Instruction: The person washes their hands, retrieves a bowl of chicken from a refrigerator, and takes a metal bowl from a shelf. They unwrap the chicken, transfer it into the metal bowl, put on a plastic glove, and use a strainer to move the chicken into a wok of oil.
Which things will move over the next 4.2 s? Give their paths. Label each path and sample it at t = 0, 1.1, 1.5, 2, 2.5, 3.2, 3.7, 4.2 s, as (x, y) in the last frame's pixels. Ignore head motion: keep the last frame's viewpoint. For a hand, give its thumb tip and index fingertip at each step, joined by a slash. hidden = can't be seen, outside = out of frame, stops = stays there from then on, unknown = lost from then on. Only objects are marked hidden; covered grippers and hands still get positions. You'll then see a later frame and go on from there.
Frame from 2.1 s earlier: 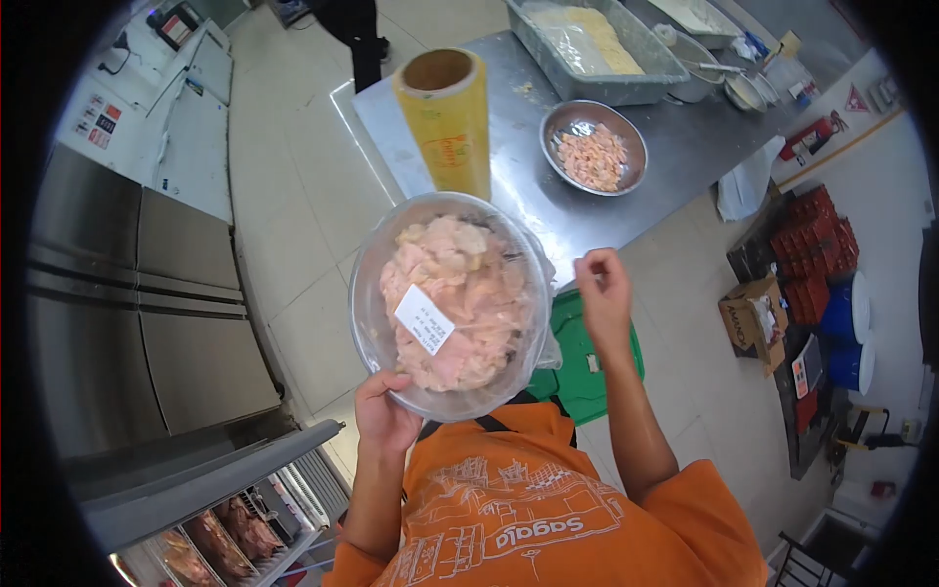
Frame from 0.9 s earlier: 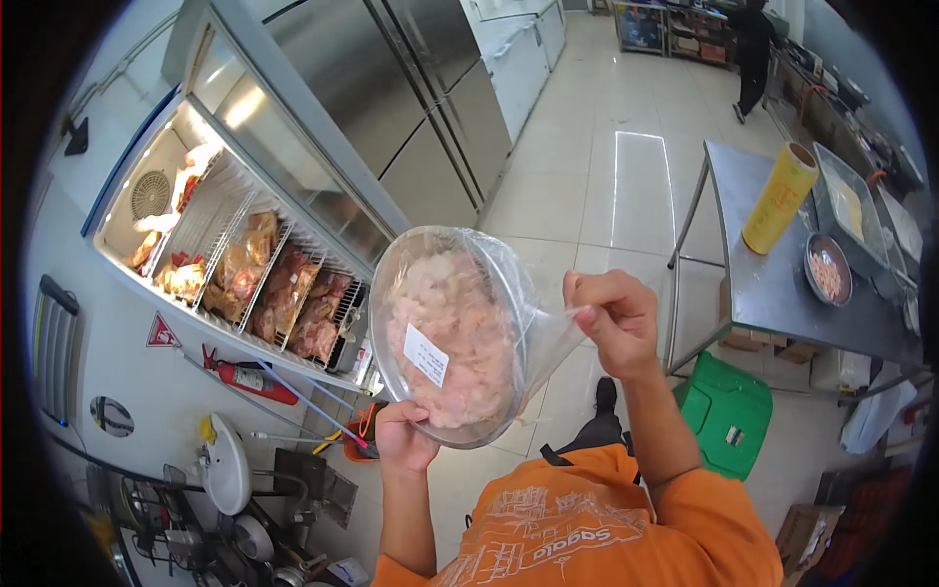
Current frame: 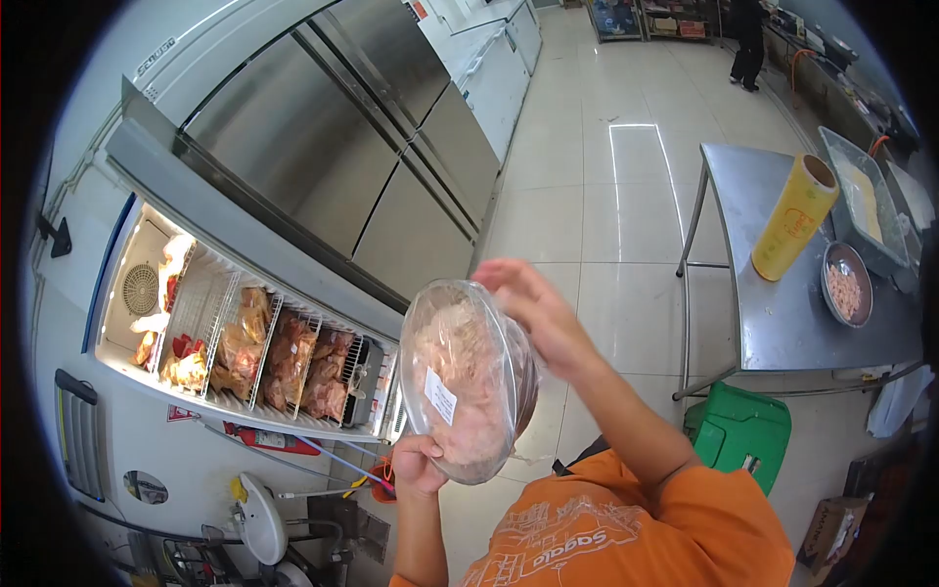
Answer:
large plastic-wrapped metal bowl of raw chicken: (465, 380) (340, 441) (279, 457) (265, 377) (202, 308) (192, 317) (192, 317) hidden
glass refrigerator door: (257, 235) (257, 235) (257, 235) (257, 235) (257, 235) (378, 193) (300, 225) (245, 304)
left hand: (428, 447)/(454, 401) (330, 505)/(327, 479) (243, 507)/(249, 481) (270, 414)/(270, 409) (248, 381)/(240, 377) (315, 424)/(315, 414) (364, 457)/(370, 441) (436, 419)/(438, 397)
right hand: (510, 282)/(488, 267) (317, 386)/(310, 411) (274, 444)/(275, 445) (254, 379)/(257, 376) (197, 300)/(201, 301) (390, 394)/(402, 379) (400, 372)/(384, 329) (399, 398)/(365, 370)

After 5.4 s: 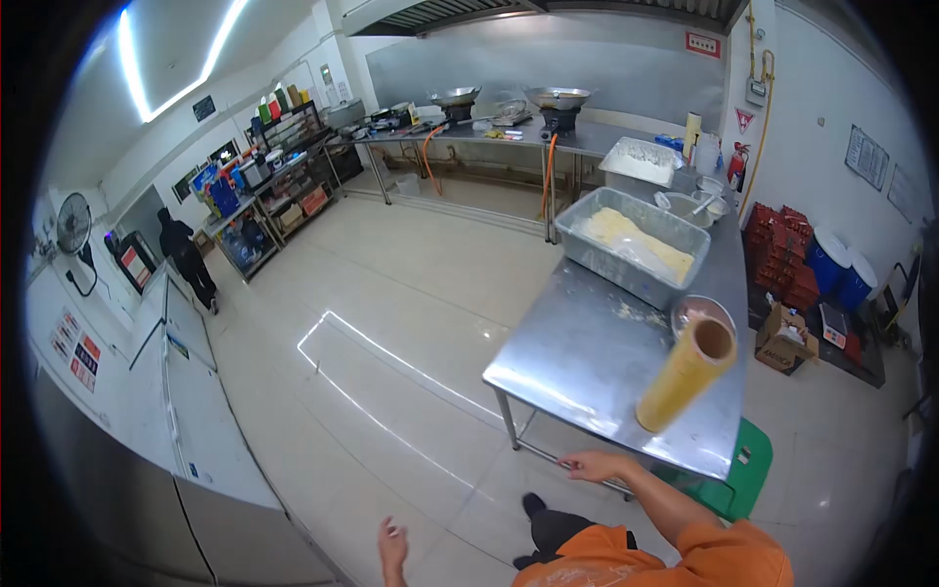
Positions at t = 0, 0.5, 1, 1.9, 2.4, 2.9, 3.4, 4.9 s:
small metal bowl of raw chicken: (701, 316) (701, 316) (701, 316) (708, 332) (747, 261) (653, 130) (593, 139) (608, 151)

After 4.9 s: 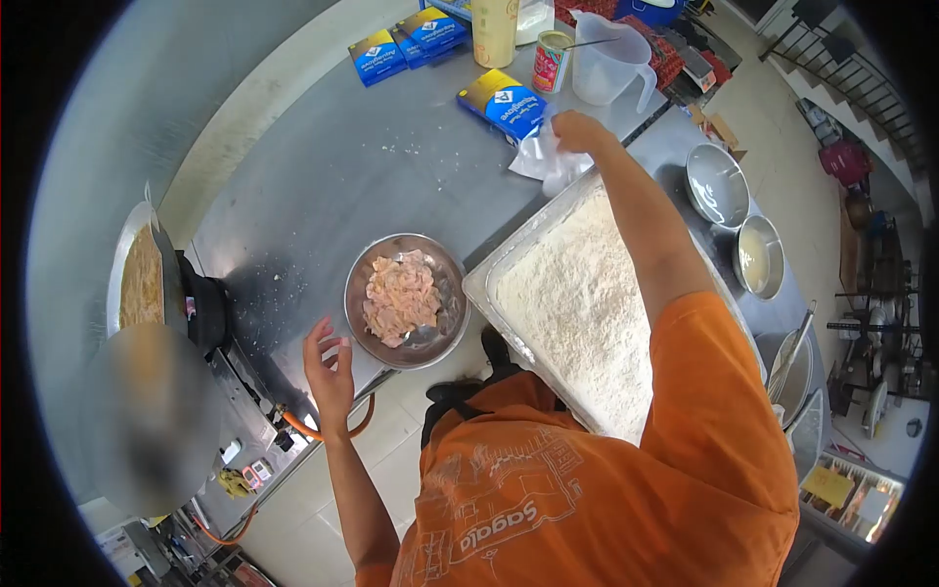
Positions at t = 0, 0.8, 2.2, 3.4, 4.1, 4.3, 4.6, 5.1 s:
blue and yellow glove box: (502, 104) (533, 111) (562, 136) (570, 126) (570, 126) (570, 126) hidden hidden
clear plastic glove: (555, 158) (571, 141) (707, 84) (402, 267) (298, 575) (316, 584) (310, 580) (312, 572)
left hand: (346, 342)/(328, 320) (413, 268)/(403, 235) (576, 148)/(579, 124) (443, 287)/(408, 255) (299, 567)/(282, 542) (308, 564)/(312, 563) (308, 565)/(307, 567) (324, 574)/(314, 573)
right hand: (557, 142)/(559, 133) (571, 106)/(572, 97) (784, 153)/(769, 129) (447, 286)/(443, 256) (284, 542)/(278, 536) (294, 562)/(288, 555) (312, 576)/(308, 565) (308, 548)/(300, 545)

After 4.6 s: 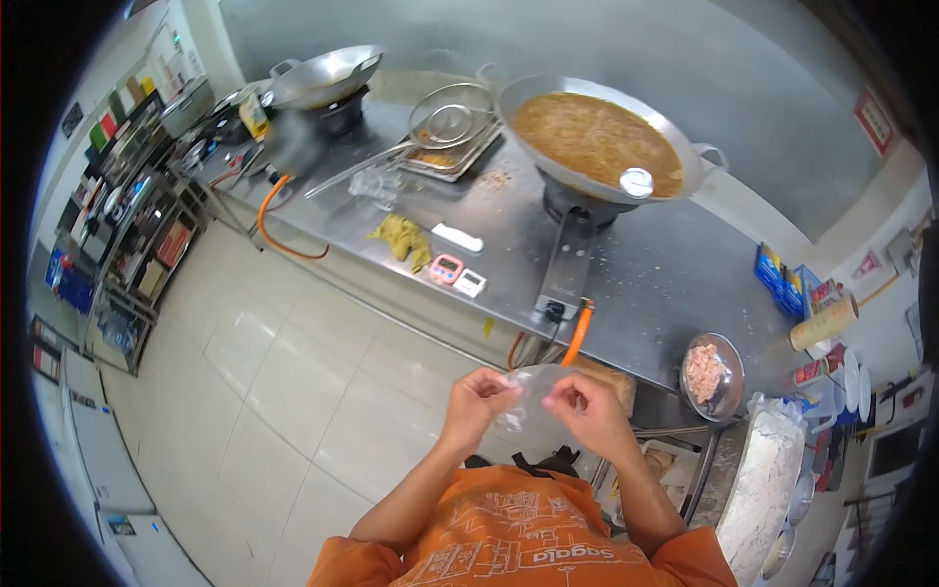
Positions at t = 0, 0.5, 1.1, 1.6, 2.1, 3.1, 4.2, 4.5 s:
clear plastic glove: (530, 402) (465, 393) (405, 302) (431, 172) (427, 158) (421, 163) (450, 141) (456, 113)
left hand: (518, 389)/(510, 388) (434, 401)/(441, 390) (388, 319)/(402, 288) (463, 219)/(479, 188) (413, 174)/(414, 166) (406, 196)/(406, 187) (435, 198)/(438, 181) (430, 168)/(431, 153)
right hand: (546, 403)/(558, 393) (493, 377)/(502, 366) (423, 335)/(424, 333) (428, 177)/(425, 159) (417, 179)/(429, 153) (416, 162)/(432, 157) (487, 118)/(449, 124) (499, 104)/(472, 74)

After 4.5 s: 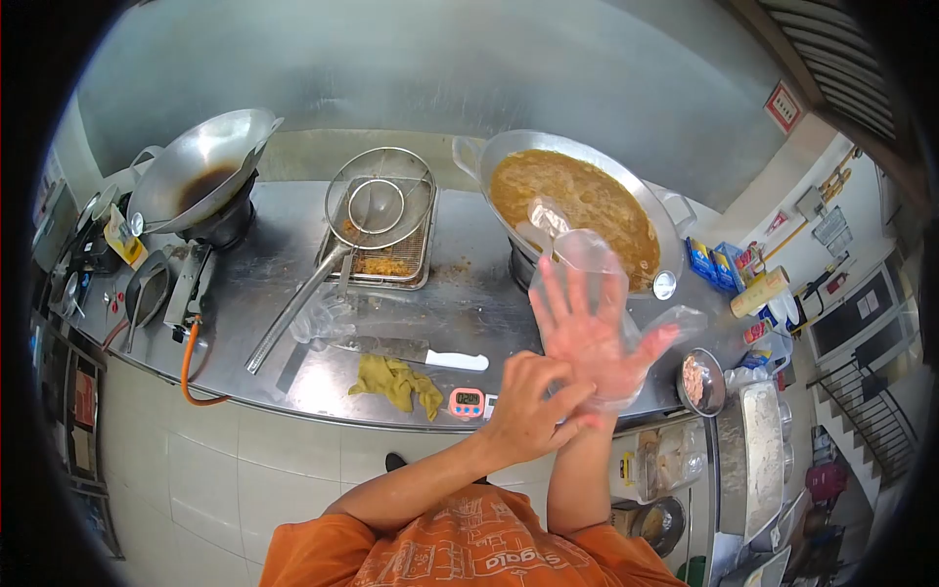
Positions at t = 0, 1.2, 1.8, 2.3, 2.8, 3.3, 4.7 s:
clear plastic glove: (594, 323) (501, 409) (377, 300) (402, 231) (714, 205) hidden (693, 225)
small wire mesh strainer: (376, 207) (376, 207) (374, 207) (364, 101) (655, 171) hidden (563, 171)
left hand: (571, 396)/(583, 388) (503, 373)/(522, 382) (421, 394)/(422, 401) (333, 422)/(332, 424) (342, 460)/(347, 457) unknown
right hand: (682, 333)/(593, 249) (556, 347)/(451, 411) (348, 274)/(348, 280) (373, 189)/(369, 198) (696, 195)/(699, 198) unknown

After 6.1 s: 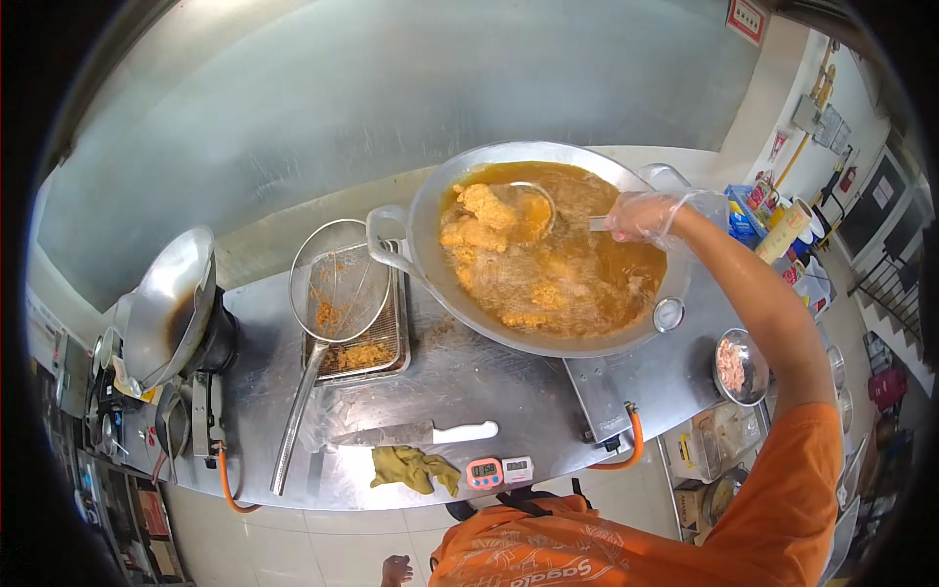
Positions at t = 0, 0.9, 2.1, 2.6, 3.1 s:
clear plastic glove: (653, 219) (709, 254) (743, 213) (666, 235) (671, 233)
small wire mesh strainer: (521, 214) (550, 201) (647, 203) (591, 214) (534, 226)
breaded fried chicken pieces: (484, 227) (515, 237) (518, 247) (511, 237) (488, 238)
left hand: (406, 556)/(409, 557) (413, 549)/(411, 550) (417, 553)/(419, 556) (426, 553)/(431, 555) (426, 553)/(429, 555)
right hand: (626, 238)/(628, 233) (661, 239)/(671, 245) (713, 218)/(723, 217) (638, 269)/(644, 268) (629, 248)/(641, 251)

